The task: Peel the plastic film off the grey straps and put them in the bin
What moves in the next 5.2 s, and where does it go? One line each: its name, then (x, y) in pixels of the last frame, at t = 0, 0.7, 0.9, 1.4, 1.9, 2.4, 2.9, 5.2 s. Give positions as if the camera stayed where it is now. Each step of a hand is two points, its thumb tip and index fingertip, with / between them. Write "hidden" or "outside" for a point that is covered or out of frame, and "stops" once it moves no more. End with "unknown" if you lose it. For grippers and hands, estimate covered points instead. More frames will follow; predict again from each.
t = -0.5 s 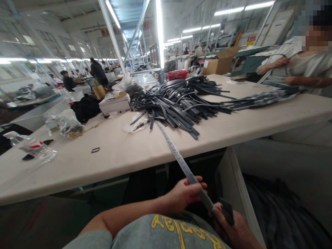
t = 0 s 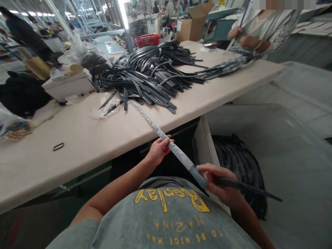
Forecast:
dark grey strap: (197, 176) (178, 171) (174, 172) (152, 168) (169, 156) (174, 151) (187, 148) hidden
dark grey strap: (241, 187) (189, 181) (184, 187) (196, 150) (189, 122) (200, 117) (208, 142) hidden
clear plastic sleeve: (167, 140) (160, 146) (158, 145) (149, 166) (167, 153) (173, 152) (186, 149) hidden
left hand: (170, 138)/(170, 137) (166, 146)/(166, 144) (164, 146)/(164, 144) (124, 111)/(127, 107) (166, 148)/(171, 150) (172, 158)/(171, 159) (184, 153)/(185, 159) (100, 115)/(101, 110)
right hand: (200, 182)/(195, 171) (181, 170)/(174, 163) (175, 170)/(170, 171) (177, 162)/(179, 167) (171, 131)/(173, 134) (187, 124)/(183, 128) (196, 137)/(191, 142) unknown

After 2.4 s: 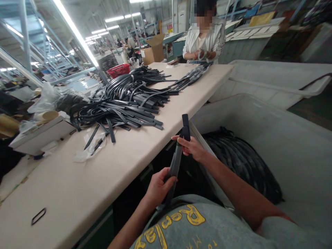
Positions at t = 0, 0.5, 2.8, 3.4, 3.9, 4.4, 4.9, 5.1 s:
dark grey strap: (174, 169) (186, 162) hidden hidden hidden hidden hidden hidden
dark grey strap: (186, 128) (202, 150) hidden hidden hidden (152, 143) (119, 158) (112, 163)
clear plastic sleeve: (174, 172) (185, 164) hidden hidden hidden hidden hidden hidden
clear plastic sleeve: hidden hidden (95, 144) (97, 150) (85, 151) (97, 159) (101, 163) (99, 164)
left hand: (175, 178)/(175, 178) (185, 169)/(187, 174) (86, 156)/(86, 150) (84, 160)/(90, 153) (79, 155)/(80, 162) (99, 161)/(104, 163) (95, 167)/(100, 169) (89, 159)/(94, 160)
right hand: (177, 139)/(175, 143) (189, 149)/(187, 155) unknown

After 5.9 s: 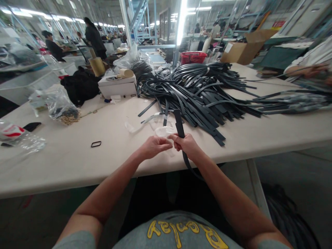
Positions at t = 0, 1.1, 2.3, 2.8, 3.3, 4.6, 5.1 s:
dark grey strap: (184, 149) (187, 167) (213, 195) (225, 212) (223, 207) (155, 189) (152, 189)
dark grey strap: hidden hidden (238, 224) (243, 243) (248, 228) (184, 201) (179, 199)
clear plastic sleeve: (165, 135) (174, 138) (192, 146) (211, 164) (214, 167) (132, 166) (135, 174)
left hand: (171, 146)/(170, 148) (186, 149)/(184, 150) (222, 198)/(221, 200) (239, 226)/(236, 227) (224, 193)/(213, 170) (154, 189)/(154, 186) (163, 200)/(162, 196)
right hand: (169, 135)/(169, 139) (182, 169)/(179, 186) (230, 223)/(220, 231) (241, 244)/outside (227, 219)/(207, 211) (173, 203)/(178, 214) (170, 201)/(174, 210)

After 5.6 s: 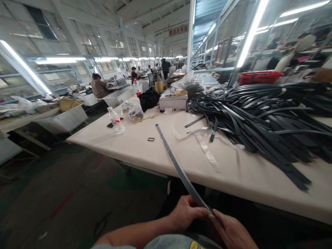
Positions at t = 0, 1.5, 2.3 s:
dark grey strap: (195, 194) (183, 204) outside
dark grey strap: (219, 221) outside outside
clear plastic sleeve: (182, 174) (181, 199) outside
left hand: (209, 211)/(205, 210) (160, 126)/(163, 124) outside
right hand: (211, 217)/(211, 231) (244, 246)/(231, 248) outside

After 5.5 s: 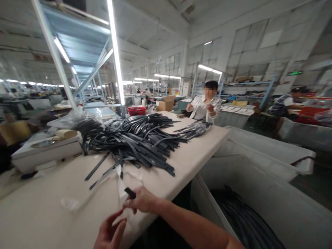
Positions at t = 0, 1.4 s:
dark grey strap: (131, 194) (150, 224)
clear plastic sleeve: (124, 190) (131, 201)
left hand: (124, 219)/(121, 212) (140, 208)/(140, 211)
right hand: (124, 206)/(126, 208) (140, 231)/outside

